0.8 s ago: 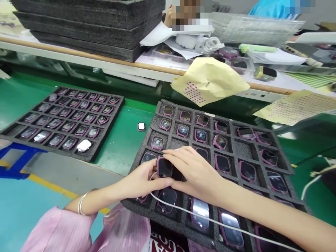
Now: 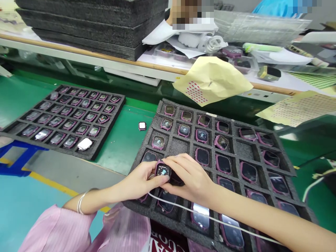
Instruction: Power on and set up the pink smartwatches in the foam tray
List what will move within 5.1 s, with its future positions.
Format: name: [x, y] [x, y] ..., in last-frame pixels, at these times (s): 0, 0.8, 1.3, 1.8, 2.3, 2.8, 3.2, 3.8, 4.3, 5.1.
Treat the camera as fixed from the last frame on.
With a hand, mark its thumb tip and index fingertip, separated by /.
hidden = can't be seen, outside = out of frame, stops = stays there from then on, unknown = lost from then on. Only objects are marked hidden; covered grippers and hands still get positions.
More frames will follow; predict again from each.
black charging dock with white cable: hidden [164, 173] [185, 171] hidden hidden hidden hidden hidden hidden hidden
pink smartwatch: [163, 172] [180, 150] stops
pink smartwatch: [203, 156] [206, 157] [208, 158] [206, 183] [200, 176] [197, 175] [197, 177] stops
left hand: [170, 177]/[171, 175] [175, 191]/[172, 180] [197, 188]/[194, 182] [213, 198]/[199, 188] [212, 190]/[201, 186] [207, 187]/[203, 185] [205, 186]/[203, 184] [205, 187]/[200, 185] [205, 189]/[201, 186] [207, 191]/[201, 188]
right hand: [163, 181]/[161, 163] [175, 160]/[178, 147] [203, 165]/[205, 154] [206, 193]/[203, 172] [200, 183]/[195, 171] [198, 185]/[194, 167] [195, 184]/[194, 169] [195, 186]/[194, 169] [196, 187]/[195, 170] [198, 189]/[197, 172]

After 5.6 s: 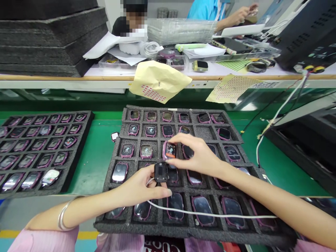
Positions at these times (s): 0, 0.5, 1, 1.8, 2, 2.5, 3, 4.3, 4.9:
black charging dock with white cable: [161, 172] [177, 161] hidden hidden hidden hidden [183, 171] hidden hidden
pink smartwatch: [188, 151] [184, 154] [178, 158] [180, 170] [180, 171] [179, 172] [191, 153] stops
pink smartwatch: [211, 149] [211, 149] [211, 149] [211, 149] [211, 149] [211, 149] [211, 149] [195, 180] [196, 180]
left hand: [173, 192]/[168, 181] [197, 183]/[183, 177] [191, 176]/[185, 171] [188, 176]/[187, 174] [188, 176]/[187, 175] [190, 177]/[186, 177] [195, 188]/[191, 177] [204, 185]/[202, 184] [204, 184]/[202, 184]

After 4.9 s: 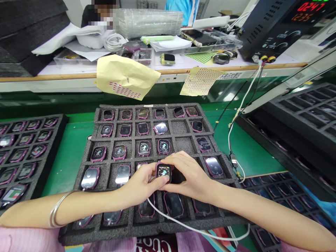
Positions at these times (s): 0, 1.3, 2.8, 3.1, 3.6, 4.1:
pink smartwatch: [164, 173] [185, 145] stops
pink smartwatch: [203, 144] [187, 168] [166, 175] [165, 176] [207, 141] [203, 144]
left hand: [171, 176]/[172, 175] [179, 193]/[178, 178] [175, 183]/[173, 181] [173, 183]/[172, 180] [180, 195]/[177, 186] [178, 192]/[176, 186]
right hand: [159, 185]/[161, 166] [188, 177]/[182, 155] [166, 186]/[163, 168] [166, 186]/[163, 168] [205, 150]/[202, 136] [221, 176]/[208, 155]

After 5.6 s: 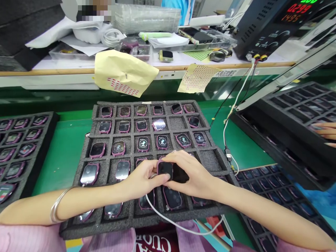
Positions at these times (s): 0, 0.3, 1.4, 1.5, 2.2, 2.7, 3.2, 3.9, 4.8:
black charging dock with white cable: hidden hidden [168, 169] [168, 169] [167, 166] hidden hidden hidden [149, 170]
pink smartwatch: [165, 170] [166, 171] [218, 158] [217, 159] [214, 160] stops
pink smartwatch: [192, 164] [192, 164] [192, 164] [192, 164] [190, 164] [164, 168] [165, 172] [166, 173] [193, 163]
left hand: [171, 176]/[170, 177] [172, 177]/[171, 177] [177, 185]/[174, 178] [176, 185]/[175, 178] [176, 187]/[172, 177] [177, 172]/[171, 173] [172, 178]/[168, 178] [172, 179]/[170, 178] [158, 190]/[156, 180]
right hand: [165, 181]/[163, 165] [165, 182]/[163, 165] [217, 167]/[212, 153] [217, 167]/[212, 152] [194, 172]/[189, 159] [168, 173]/[161, 160] [167, 179]/[163, 163] [167, 182]/[163, 164] [197, 169]/[191, 155]

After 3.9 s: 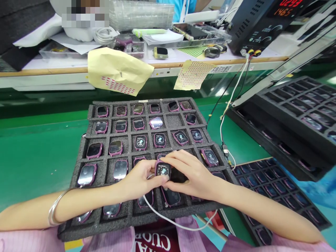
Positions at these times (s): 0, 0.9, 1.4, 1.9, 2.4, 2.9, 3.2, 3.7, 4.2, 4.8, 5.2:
black charging dock with white cable: hidden [146, 169] [145, 165] hidden hidden hidden hidden hidden hidden hidden [138, 172]
pink smartwatch: [163, 170] [190, 159] [189, 158] stops
pink smartwatch: hidden [164, 163] [162, 162] [141, 167] [142, 168] [140, 171] [141, 176] [140, 181] [141, 185] [145, 190] [160, 165]
left hand: [169, 177]/[168, 175] [156, 188]/[154, 178] [152, 187]/[152, 173] [152, 171]/[153, 170] [151, 174]/[152, 173] [151, 175]/[146, 175] [150, 179]/[149, 177] [148, 180]/[148, 176] [150, 185]/[153, 178] [154, 201]/[157, 175] [147, 191]/[147, 179]
right hand: [164, 179]/[161, 161] [194, 165]/[188, 152] [163, 168]/[164, 157] [147, 173]/[140, 162] [147, 174]/[141, 161] [144, 179]/[140, 161] [145, 181]/[141, 165] [144, 185]/[140, 166] [146, 187]/[144, 168] [150, 190]/[146, 171] [163, 171]/[159, 155]

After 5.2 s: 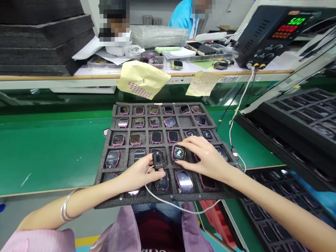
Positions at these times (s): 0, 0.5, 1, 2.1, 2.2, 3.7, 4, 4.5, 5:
black charging dock with white cable: [159, 159] [145, 167] hidden hidden hidden [125, 167] hidden hidden hidden
pink smartwatch: [155, 153] [155, 154] [145, 165] [143, 169] [143, 170] hidden hidden [151, 152] [151, 152]
pink smartwatch: [139, 156] [139, 156] [139, 156] [139, 156] [139, 156] [138, 153] [127, 168] [127, 176] [127, 177]
left hand: [167, 173]/[165, 165] [152, 180]/[152, 171] [151, 177]/[152, 168] [149, 174]/[151, 170] [150, 174]/[151, 170] [132, 185]/[133, 172] [132, 184]/[134, 172] [131, 180]/[135, 177] [131, 181]/[135, 181]
right hand: [178, 161]/[175, 148] [156, 163]/[159, 152] [148, 172]/[143, 159] [144, 176]/[141, 160] [144, 176]/[141, 161] [138, 160]/[139, 149] [127, 175]/[123, 162] [125, 185]/[122, 170] [125, 190]/[121, 171]

